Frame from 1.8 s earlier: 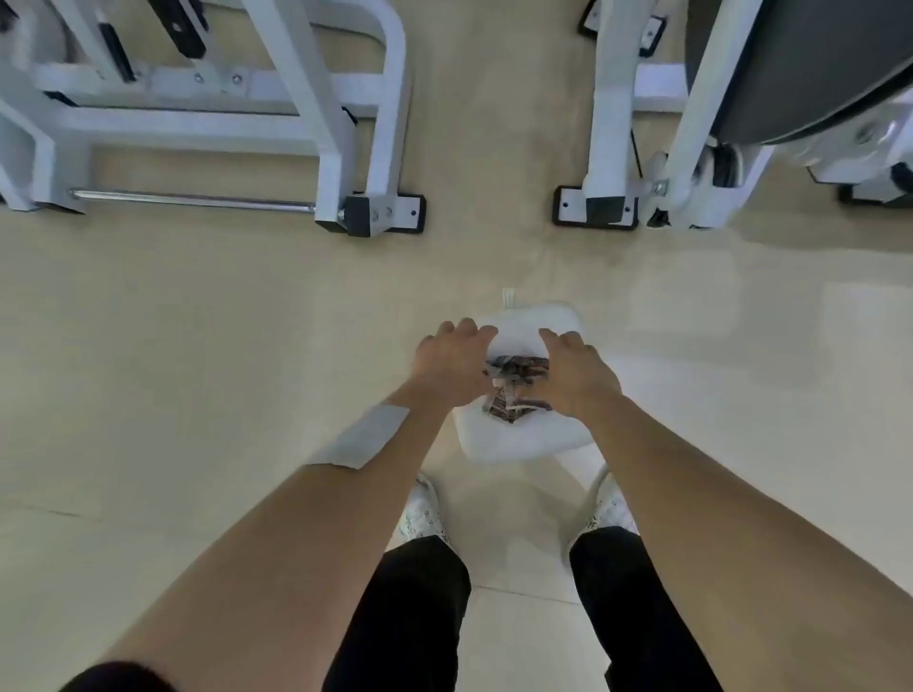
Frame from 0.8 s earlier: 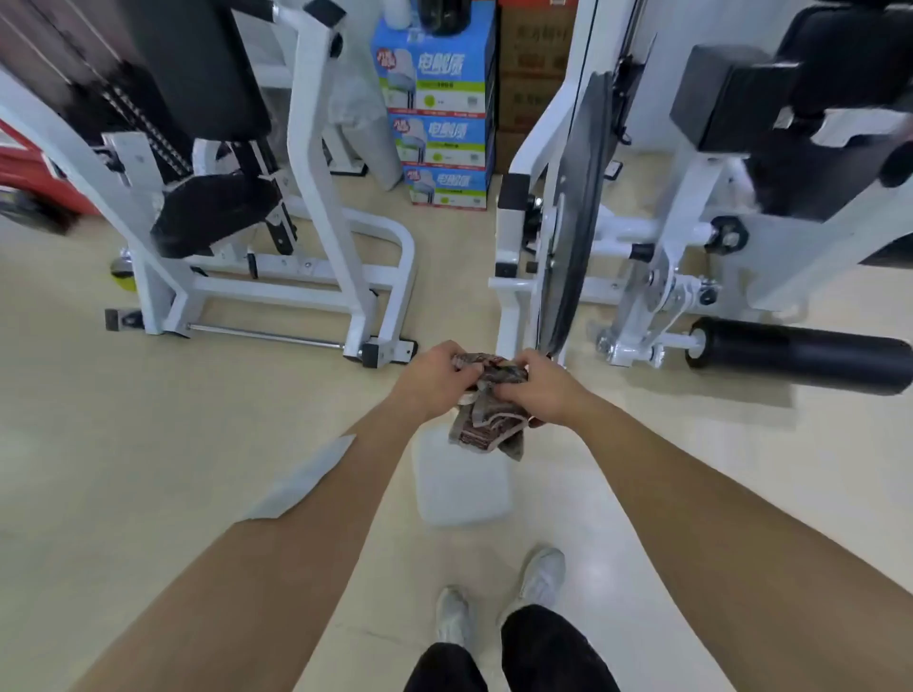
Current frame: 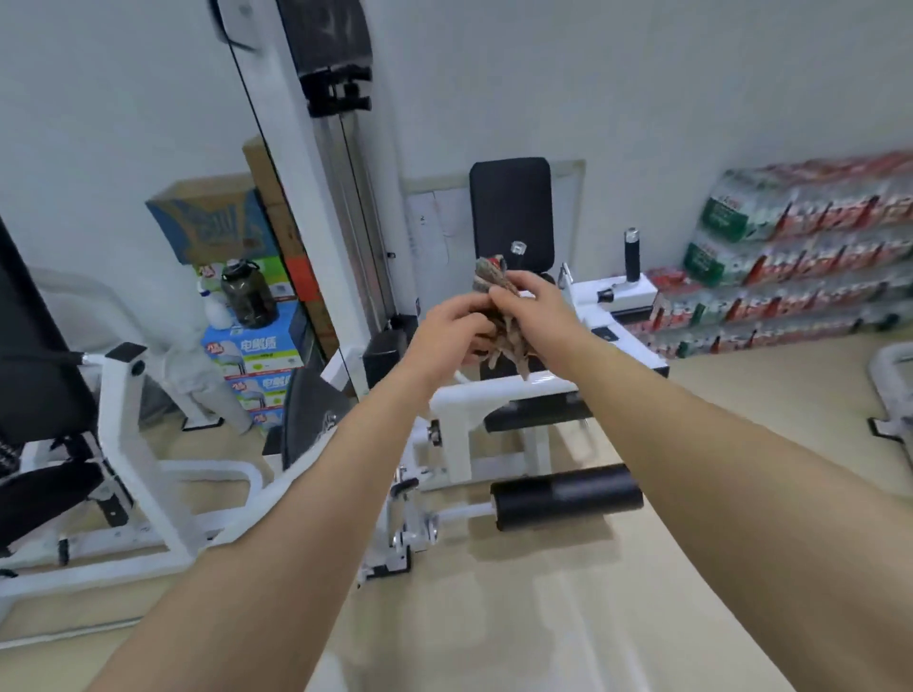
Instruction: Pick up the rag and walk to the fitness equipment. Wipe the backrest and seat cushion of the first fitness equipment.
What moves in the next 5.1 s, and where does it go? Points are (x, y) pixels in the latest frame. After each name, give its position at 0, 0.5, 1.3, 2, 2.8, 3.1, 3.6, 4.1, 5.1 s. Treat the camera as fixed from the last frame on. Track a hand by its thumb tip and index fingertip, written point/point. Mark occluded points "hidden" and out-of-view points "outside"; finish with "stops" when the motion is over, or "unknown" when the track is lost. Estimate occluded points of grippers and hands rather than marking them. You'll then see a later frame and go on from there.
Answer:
striped multicolored rag: (502, 314) (741, 228) (648, 177) (564, 181) (537, 179) (535, 186) (527, 167) (504, 161) (497, 198)
left hand: (486, 327)/(506, 306) (662, 239)/(671, 238) (624, 195)/(617, 203) (560, 183)/(554, 191) (533, 181)/(528, 186) (542, 193)/(536, 196) (531, 172)/(526, 176) (502, 163)/(498, 165) (500, 204)/(498, 207)
right hand: (487, 288)/(486, 278) (727, 203)/(728, 203) (642, 166)/(638, 175) (560, 186)/(560, 185) (537, 158)/(530, 161) (540, 162)/(533, 162) (535, 154)/(530, 155) (510, 157)/(506, 157) (512, 159)/(510, 159)

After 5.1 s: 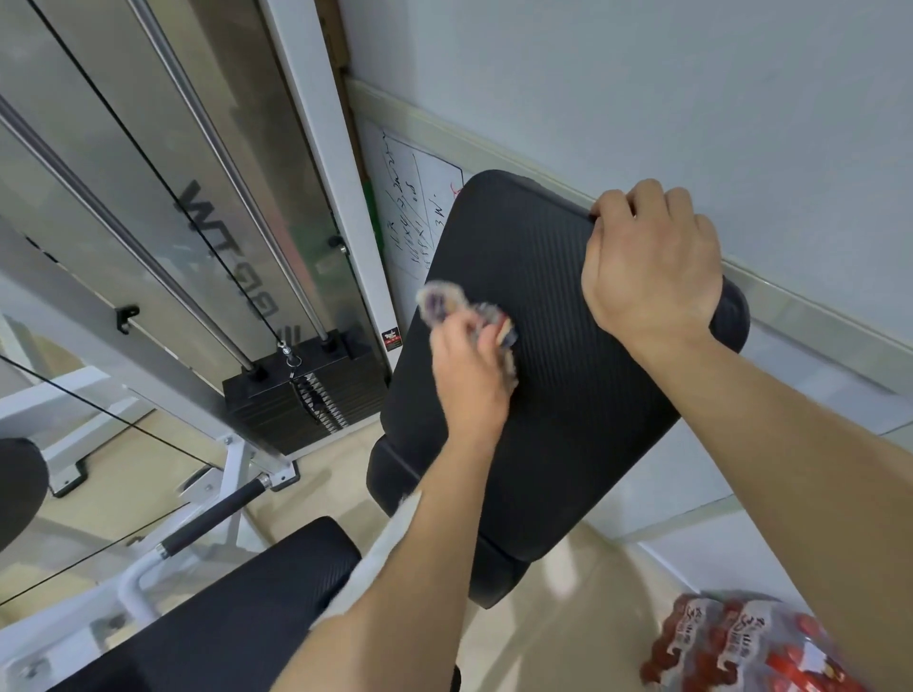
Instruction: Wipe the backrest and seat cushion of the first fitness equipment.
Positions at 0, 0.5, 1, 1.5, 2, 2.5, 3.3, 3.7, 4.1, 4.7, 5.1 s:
striped multicolored rag: (471, 317) (469, 337) (540, 460) (433, 409) (404, 406) (435, 451) (416, 490) (464, 535) (403, 503) (398, 495) (427, 561)
left hand: (488, 331)/(483, 335) (489, 347)/(487, 346) (579, 495)/(574, 488) (446, 421)/(441, 417) (406, 410)/(404, 406) (454, 470)/(452, 463) (436, 510)/(433, 488) (476, 559)/(474, 540) (417, 518)/(412, 517) (401, 505)/(399, 502) (415, 552)/(416, 556)
right hand: (619, 224)/(626, 214) (606, 358)/(585, 307) (598, 412)/(576, 384) (592, 409)/(576, 388) (578, 404)/(570, 387) (537, 524)/(527, 512) (502, 555)/(494, 548) (514, 603)/(510, 591) (479, 602)/(475, 600) (472, 599)/(470, 597) (495, 611)/(493, 611)

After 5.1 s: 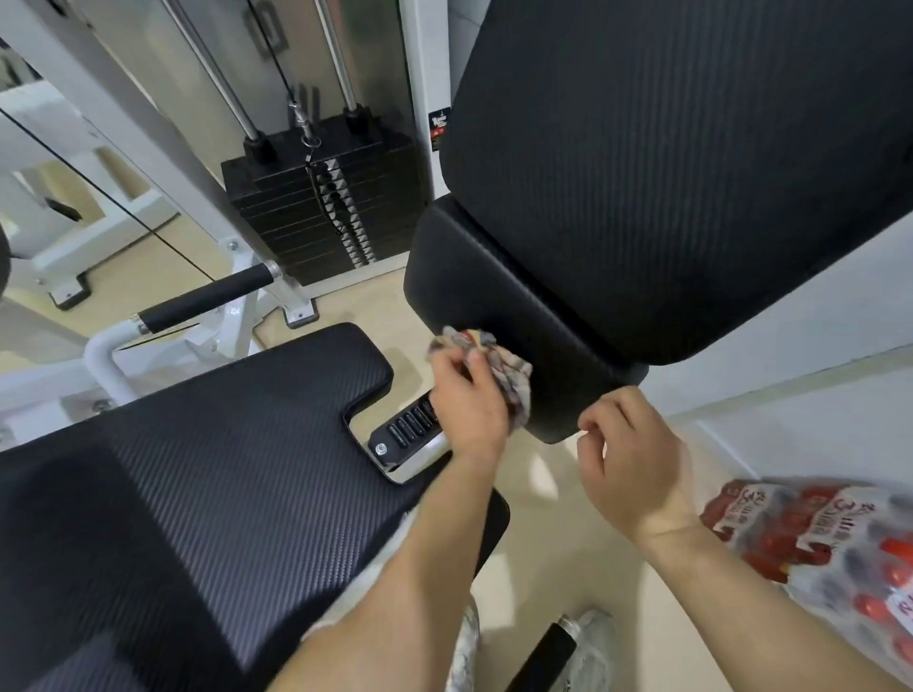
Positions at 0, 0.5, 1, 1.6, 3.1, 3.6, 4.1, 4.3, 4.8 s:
striped multicolored rag: (489, 367) (491, 380) (482, 238) (555, 323) outside outside outside (785, 302) outside
left hand: (474, 353)/(475, 360) (489, 373)/(469, 370) (502, 260)/(485, 235) (593, 363)/(584, 327) outside outside outside (710, 197)/(796, 86) (833, 80)/outside
right hand: (593, 426)/(585, 431) (570, 409)/(561, 415) (590, 397)/(582, 402) (651, 417)/(642, 417) outside outside outside (802, 295)/(795, 281) outside

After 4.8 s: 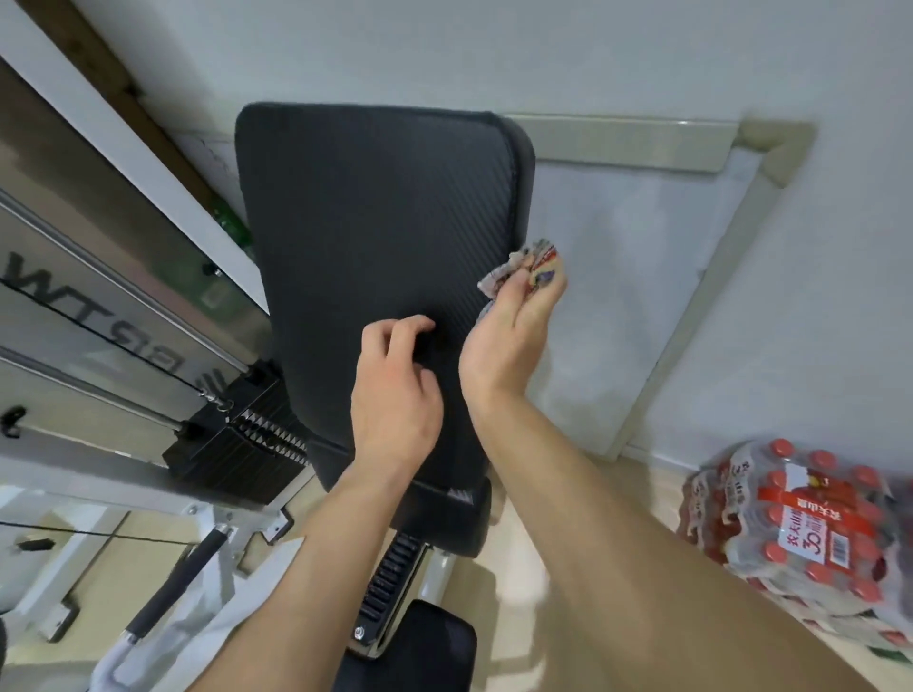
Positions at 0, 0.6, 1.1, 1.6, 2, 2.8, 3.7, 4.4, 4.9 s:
striped multicolored rag: (519, 271) (368, 94) (279, 111) (227, 125) (254, 137) (273, 239) (316, 426) (329, 469) (330, 499)
left hand: (413, 369)/(429, 321) (316, 172)/(301, 125) (236, 149)/(227, 126) (185, 97)/(205, 87) (234, 105)/(235, 137) (242, 227)/(255, 256) (285, 417)/(308, 431) (317, 470)/(331, 468) (331, 510)/(337, 505)
right hand: (525, 274)/(537, 253) (362, 88)/(382, 91) (280, 117)/(286, 97) (212, 113)/(233, 129) (261, 82)/(270, 97) (228, 138)/(253, 136) (272, 356)/(289, 359) (280, 399)/(291, 400) (286, 420)/(301, 414)

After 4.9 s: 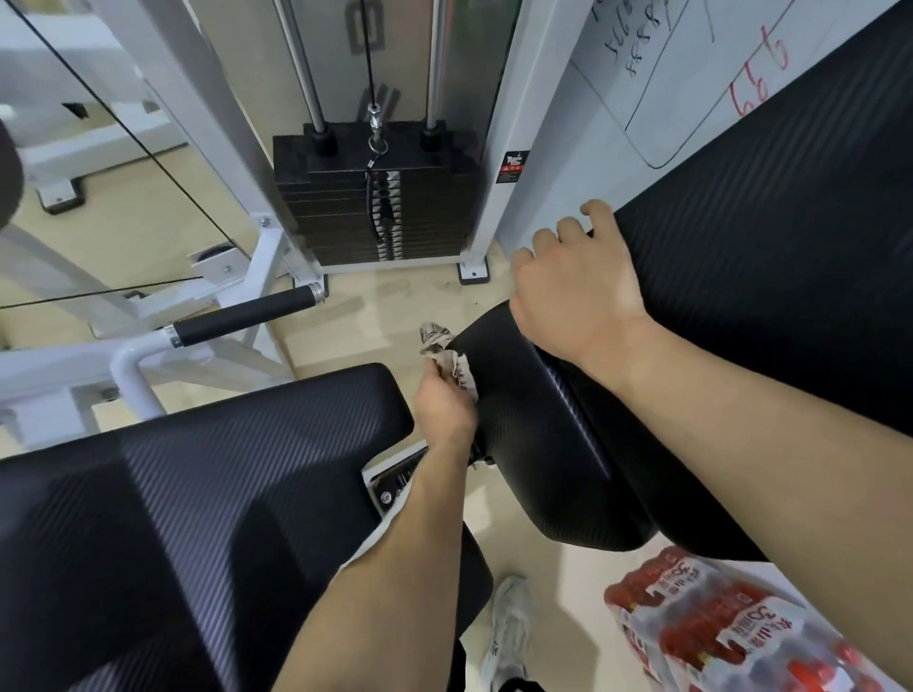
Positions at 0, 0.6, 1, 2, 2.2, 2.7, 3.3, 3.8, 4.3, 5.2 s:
striped multicolored rag: (449, 362) (484, 438) (539, 530) (623, 498) (620, 502) (567, 410) (627, 511) (716, 556) (610, 542) (526, 531)
left hand: (446, 376)/(450, 374) (493, 454)/(503, 444) (521, 526)/(540, 522) (645, 558)/(630, 516) (626, 534)/(618, 504) (541, 413)/(562, 394) (615, 522)/(621, 508) (609, 583)/(623, 573) (539, 518)/(557, 513) (523, 523)/(507, 495)
right hand: (536, 279)/(551, 284) (527, 344)/(536, 319) (556, 466)/(549, 449) (633, 558)/(623, 569) (632, 559)/(621, 571) (646, 547)/(647, 574) (655, 569)/(637, 566) (734, 569)/(773, 531) (610, 561)/(647, 536) (531, 534)/(528, 512)

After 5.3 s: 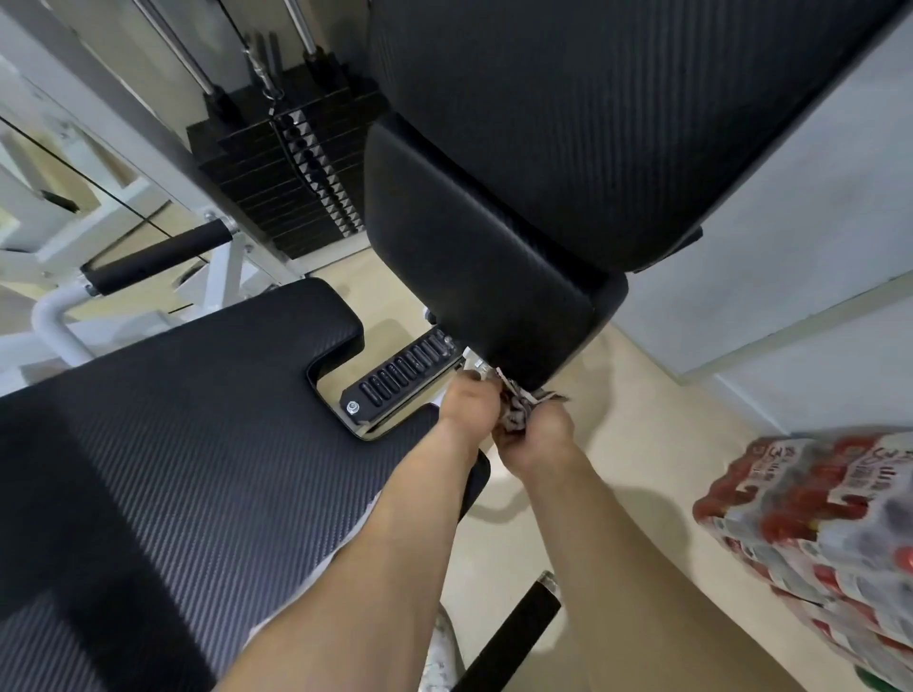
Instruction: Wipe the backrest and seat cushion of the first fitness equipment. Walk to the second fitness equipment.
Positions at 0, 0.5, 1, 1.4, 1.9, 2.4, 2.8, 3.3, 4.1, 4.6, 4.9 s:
striped multicolored rag: (511, 397) (494, 387) (434, 327) (357, 210) (365, 90) (451, 242) (454, 301) (646, 442) hidden hidden hidden
left hand: (507, 378)/(502, 385) (468, 367)/(476, 373) (402, 306)/(408, 298) (353, 212)/(355, 197) (352, 93)/(351, 52) (493, 246)/(478, 252) (485, 317)/(487, 319) (620, 377)/(592, 369) unknown
right hand: (520, 404)/(505, 376) (526, 407)/(516, 412) (447, 374)/(430, 378) (395, 255)/(383, 262) (406, 162)/(407, 157) (476, 182)/(453, 188) (489, 278)/(471, 288) (630, 398)/(654, 275) unknown

